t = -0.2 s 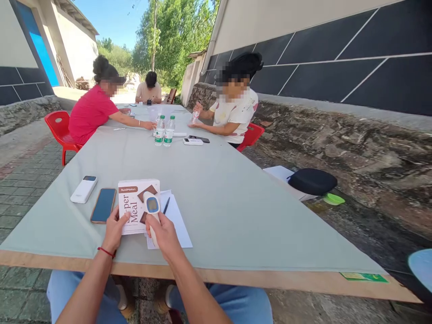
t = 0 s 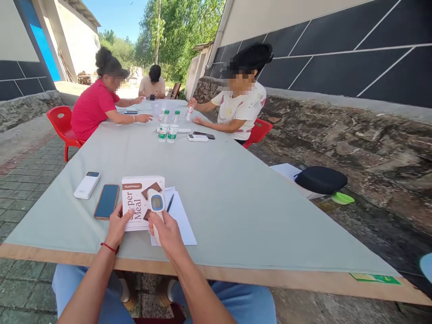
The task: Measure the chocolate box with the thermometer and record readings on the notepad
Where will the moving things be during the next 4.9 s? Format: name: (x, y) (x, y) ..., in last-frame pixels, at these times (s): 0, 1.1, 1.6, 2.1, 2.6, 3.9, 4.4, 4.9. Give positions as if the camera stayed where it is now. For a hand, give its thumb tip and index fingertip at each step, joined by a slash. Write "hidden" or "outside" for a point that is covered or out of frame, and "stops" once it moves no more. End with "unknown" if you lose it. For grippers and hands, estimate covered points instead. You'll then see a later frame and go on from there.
white Super Meal chocolate box: (142, 202) (146, 160) (152, 160) stops
white and blue infrared thermometer: (157, 210) (194, 210) (206, 205) (211, 213) stops
black pen: (170, 203) (170, 203) (170, 203) (168, 210) (176, 188) (167, 195) stops
left hand: (133, 210)/(131, 201) (137, 176)/(128, 167) (142, 175)/(131, 167) (149, 212)/(150, 202) (151, 213)/(153, 204) unknown
right hand: (150, 211)/(151, 222) (184, 218)/(177, 223) (203, 213)/(203, 207) (179, 203)/(174, 202) (170, 197)/(170, 197) (161, 201)/(160, 202) stops

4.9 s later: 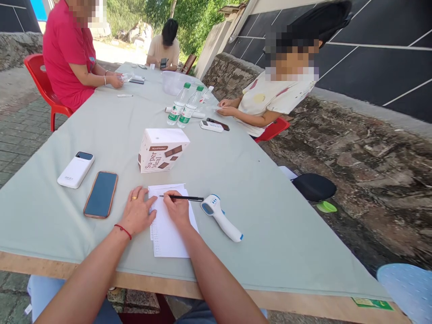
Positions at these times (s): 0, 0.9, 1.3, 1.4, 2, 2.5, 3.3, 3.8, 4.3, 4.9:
white Super Meal chocolate box: (163, 150) (163, 150) (163, 150) (163, 150) (163, 150) (163, 150) (148, 165) (140, 207) (141, 208) (144, 210)
white and blue infrared thermometer: (221, 217) (221, 217) (221, 217) (221, 217) (221, 217) (210, 209) (232, 221) (170, 242) (163, 233) (221, 241)
black pen: (182, 197) (183, 197) (186, 198) (185, 197) (194, 202) (180, 217) stops
left hand: (154, 210)/(157, 199) (153, 210)/(156, 199) (153, 210)/(156, 199) (153, 210)/(156, 199) (152, 210)/(155, 199) (149, 183)/(137, 169) (139, 174)/(129, 165) (128, 216)/(123, 200) (128, 216)/(125, 201) (127, 214)/(122, 198)
right hand: (166, 197)/(164, 197) (167, 196)/(165, 197) (169, 196)/(166, 196) (169, 196)/(166, 196) (178, 192)/(174, 190) (202, 206)/(198, 194) (219, 230)/(210, 228) (160, 242)/(157, 246) (153, 232)/(151, 240) (196, 237)/(185, 242)

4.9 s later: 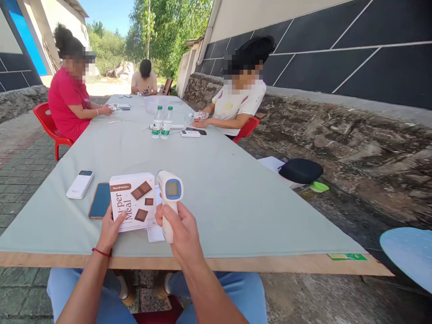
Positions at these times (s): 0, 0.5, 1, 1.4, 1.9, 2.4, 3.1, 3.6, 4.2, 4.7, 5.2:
white Super Meal chocolate box: (134, 202) (143, 161) (150, 159) stops
white and blue infrared thermometer: (169, 200) (219, 189) (190, 200) (199, 208) stops
black pen: (164, 206) (164, 206) (164, 206) (164, 211) (173, 186) (165, 191) (164, 193) (166, 193) (166, 194) (170, 195) (170, 195)
left hand: (125, 211)/(121, 202) (136, 171)/(128, 165) (140, 178)/(130, 171) (142, 202)/(144, 195) (147, 204)/(148, 199) stops
right hand: (161, 205)/(160, 215) (203, 203)/(190, 204) (192, 209)/(194, 203) (166, 200)/(162, 203) (163, 192)/(162, 191) (157, 198)/(156, 199) stops

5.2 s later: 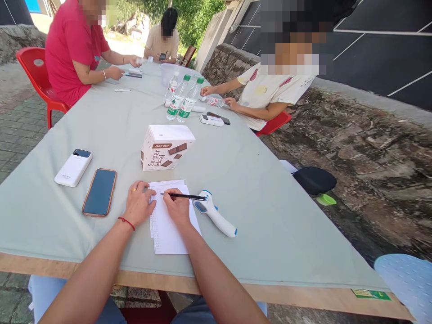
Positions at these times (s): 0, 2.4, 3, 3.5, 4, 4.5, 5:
white Super Meal chocolate box: (166, 148) (166, 143) (168, 156) (177, 168) (175, 170) (161, 154) (145, 151)
white and blue infrared thermometer: (214, 213) (207, 193) (179, 192) (174, 208) (174, 207) (195, 211) (238, 210)
black pen: (184, 195) (175, 209) stops
left hand: (153, 200)/(155, 195) (155, 156)/(143, 145) (151, 168)/(144, 163) (156, 179)/(151, 172) (155, 179)/(150, 170) (148, 174)/(131, 154) (130, 167)/(125, 156)
right hand: (166, 194)/(164, 195) (205, 201)/(204, 196) (173, 197)/(170, 205) (165, 209)/(163, 216) (163, 209)/(161, 214) (181, 219)/(175, 221) (220, 222)/(203, 221)

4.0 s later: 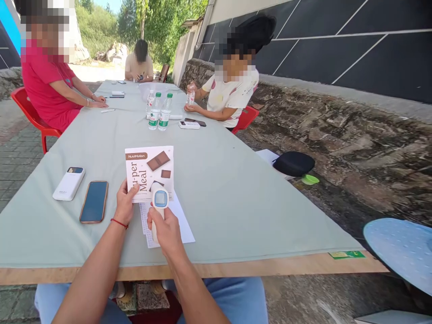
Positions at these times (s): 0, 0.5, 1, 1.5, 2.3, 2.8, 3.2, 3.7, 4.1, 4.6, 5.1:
white Super Meal chocolate box: (150, 173) (138, 162) (129, 162) (143, 161) (147, 160) stops
white and blue infrared thermometer: (159, 205) (170, 203) (192, 193) (186, 193) (199, 205) stops
black pen: (166, 209) (166, 209) (166, 209) (166, 209) (162, 207) (173, 192) (171, 196) stops
left hand: (139, 184)/(137, 178) (135, 181)/(120, 166) (122, 177)/(116, 169) (134, 183)/(126, 171) (145, 201)/(146, 195) stops
right hand: (150, 208)/(150, 214) (158, 210)/(156, 214) (175, 202)/(168, 206) (186, 201)/(187, 200) (168, 198)/(169, 202) (156, 196)/(157, 195) (156, 199)/(155, 201) stops

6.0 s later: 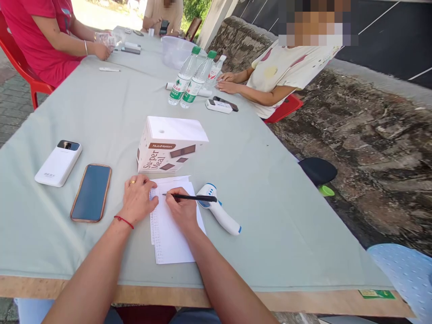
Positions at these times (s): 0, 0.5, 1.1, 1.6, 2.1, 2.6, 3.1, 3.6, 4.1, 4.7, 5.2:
white Super Meal chocolate box: (171, 145) (171, 145) (171, 145) (171, 145) (158, 152) (157, 153) (148, 158) (171, 172) (171, 171) (173, 173) (153, 154)
white and blue infrared thermometer: (219, 209) (219, 209) (219, 209) (219, 209) (219, 209) (207, 200) (196, 217) (189, 220) (183, 219) (182, 219) (270, 252)
black pen: (190, 197) (193, 197) (202, 203) (171, 224) stops
left hand: (154, 196)/(156, 189) (154, 196)/(155, 189) (152, 195)/(154, 190) (142, 179)/(136, 161) (139, 173)/(126, 154) (143, 176)/(129, 152) (140, 170)/(125, 158) (150, 178)/(144, 164) (148, 180)/(143, 165) (149, 181)/(144, 166) (144, 173)/(132, 153)
right hand: (168, 195)/(168, 197) (170, 196)/(169, 197) (178, 191)/(175, 190) (190, 179)/(189, 163) (167, 170)/(165, 158) (208, 208)/(208, 204) (179, 224)/(175, 223) (174, 219)/(175, 229) (166, 215)/(166, 225) (166, 216)/(163, 223) (211, 234)/(193, 233)

